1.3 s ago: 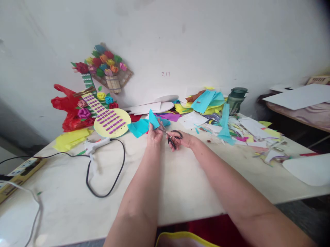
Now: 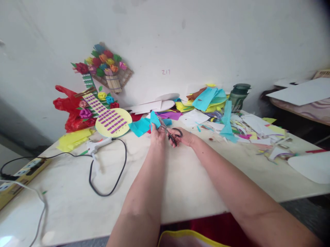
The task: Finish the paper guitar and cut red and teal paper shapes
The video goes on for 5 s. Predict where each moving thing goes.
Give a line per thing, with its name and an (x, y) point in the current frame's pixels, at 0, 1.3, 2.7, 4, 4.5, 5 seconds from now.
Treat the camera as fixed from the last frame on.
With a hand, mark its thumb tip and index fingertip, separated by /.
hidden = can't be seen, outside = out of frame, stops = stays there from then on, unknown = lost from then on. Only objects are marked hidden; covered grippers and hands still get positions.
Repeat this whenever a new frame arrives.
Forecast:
black-handled scissors: (169, 132) (178, 129) (176, 130) (169, 129) stops
left hand: (151, 123)/(155, 118) (152, 124)/(154, 119) (153, 124)/(154, 118) (157, 122)/(163, 118) (160, 122)/(161, 118) (160, 121)/(161, 117)
right hand: (168, 129)/(168, 136) (178, 127)/(177, 134) (175, 129)/(175, 135) (165, 130)/(170, 134) (163, 136)/(170, 134) (162, 135)/(168, 133)

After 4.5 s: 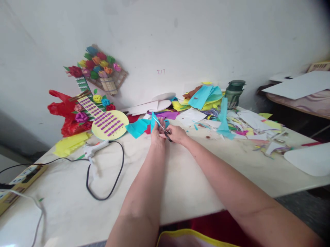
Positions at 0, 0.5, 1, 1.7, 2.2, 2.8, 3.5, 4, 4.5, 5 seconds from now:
left hand: (156, 122)/(158, 119) (156, 121)/(158, 117) (156, 121)/(159, 117) (157, 121)/(158, 117) (158, 121)/(160, 120) (159, 119)/(161, 120) (159, 119)/(162, 119) (161, 121)/(165, 122) (161, 120)/(165, 120) (165, 120)/(168, 121)
right hand: (160, 136)/(167, 134) (159, 136)/(165, 133) (160, 131)/(165, 133) (159, 131)/(164, 134) (162, 127)/(166, 133) (163, 126)/(167, 134) (162, 127)/(166, 133) (164, 124)/(167, 132) stops

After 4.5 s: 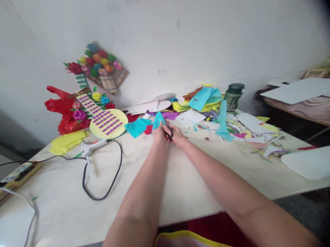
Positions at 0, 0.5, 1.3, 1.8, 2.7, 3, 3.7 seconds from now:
left hand: (161, 120)/(165, 121) (164, 121)/(168, 122) (165, 120)/(169, 122) (167, 121)/(168, 130) (168, 121)/(171, 125) (170, 121)/(171, 128) (171, 121)/(170, 128)
right hand: (163, 125)/(166, 132) (165, 124)/(168, 132) (164, 125)/(168, 130) (167, 122)/(169, 130) stops

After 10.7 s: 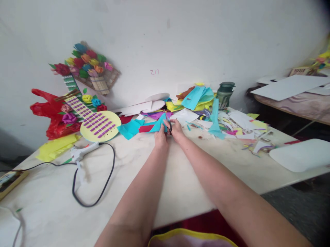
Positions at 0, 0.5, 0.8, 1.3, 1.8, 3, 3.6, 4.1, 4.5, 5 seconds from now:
black-handled scissors: (169, 126) (182, 122) (186, 120) (171, 120) (159, 123) (162, 130) (164, 129) (178, 120) (175, 120) (180, 122)
teal paper strip: (160, 123) (159, 123) (157, 123) (156, 123) (154, 123) (154, 125) (153, 125) (158, 125) (162, 133) (156, 136)
left hand: (164, 123)/(166, 127) (162, 123)/(162, 123) (158, 123)/(161, 123) (156, 121)/(161, 125) (153, 123)/(157, 132) (155, 124)/(159, 132) (157, 122)/(159, 132) (159, 125)/(160, 127) (157, 132)/(159, 128) (149, 141)/(146, 141)
right hand: (164, 121)/(169, 121) (182, 112)/(181, 117) (186, 110)/(185, 116) (164, 126)/(167, 124) (161, 132)/(160, 128) (193, 117)/(190, 117) (162, 127)/(166, 132) (177, 119)/(178, 120) (177, 125)/(177, 116) (183, 124)/(182, 122)

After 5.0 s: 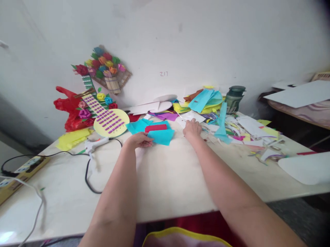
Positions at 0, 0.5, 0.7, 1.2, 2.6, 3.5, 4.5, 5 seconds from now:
black-handled scissors: (186, 123) (177, 127) (200, 136) stops
teal paper strip: (161, 135) (167, 142) (167, 142) (159, 144) (165, 132) (166, 132) (170, 132) (172, 132)
red paper piece: (156, 128) (156, 128) (156, 128) (156, 127) (173, 122) hidden (162, 129) (165, 131)
left hand: (155, 140)/(151, 139) (160, 137)/(151, 143) (161, 142)/(154, 142) (153, 142)/(150, 139) (158, 127)/(159, 123) (164, 134)/(158, 130) (159, 137)/(157, 134) (168, 137)/(164, 132)
right hand: (188, 126)/(187, 124) (179, 127)/(179, 125) (170, 132)/(167, 127) (161, 131)/(163, 130) (175, 125)/(179, 123) unknown

